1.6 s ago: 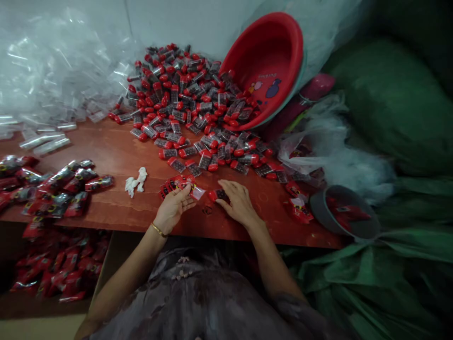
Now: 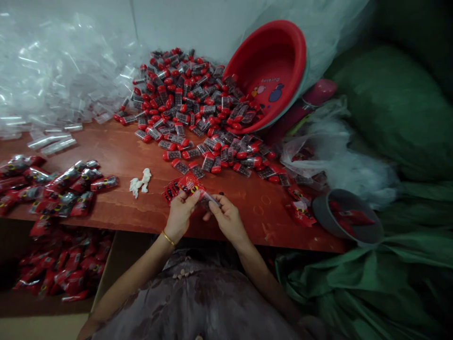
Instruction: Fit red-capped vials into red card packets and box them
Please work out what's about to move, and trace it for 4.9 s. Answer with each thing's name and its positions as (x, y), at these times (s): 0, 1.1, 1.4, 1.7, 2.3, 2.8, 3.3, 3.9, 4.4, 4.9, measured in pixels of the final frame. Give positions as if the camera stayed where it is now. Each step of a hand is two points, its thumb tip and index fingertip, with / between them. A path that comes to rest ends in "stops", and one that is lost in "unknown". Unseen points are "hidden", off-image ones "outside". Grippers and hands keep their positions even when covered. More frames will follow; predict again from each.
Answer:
red card packet: (195, 187) (39, 148) outside outside hidden hidden hidden hidden hidden hidden
red-capped vial: (217, 165) (216, 179) (215, 193) (222, 186) (222, 186) (222, 186) (226, 192) (219, 213) (212, 208) (205, 195)
red card packet: hidden (188, 190) (188, 190) (190, 188) (197, 181) (191, 182) (195, 192) (200, 197) (198, 193) (194, 187)
left hand: (202, 193)/(198, 195) (129, 173)/(136, 173) (185, 191)/(186, 187) (184, 190)/(186, 183) (183, 184)/(181, 183) (192, 182)/(191, 183) (195, 185)/(190, 192) (198, 188)/(198, 191) (203, 194)/(202, 191) (203, 195)/(197, 195)
right hand: (207, 202)/(206, 199) (216, 190)/(215, 179) (215, 202)/(216, 191) (192, 195)/(194, 187) (201, 176)/(200, 188) (197, 189)/(196, 199) (233, 189)/(221, 183) (220, 216)/(220, 222) (213, 211)/(216, 218) (208, 203)/(209, 212)

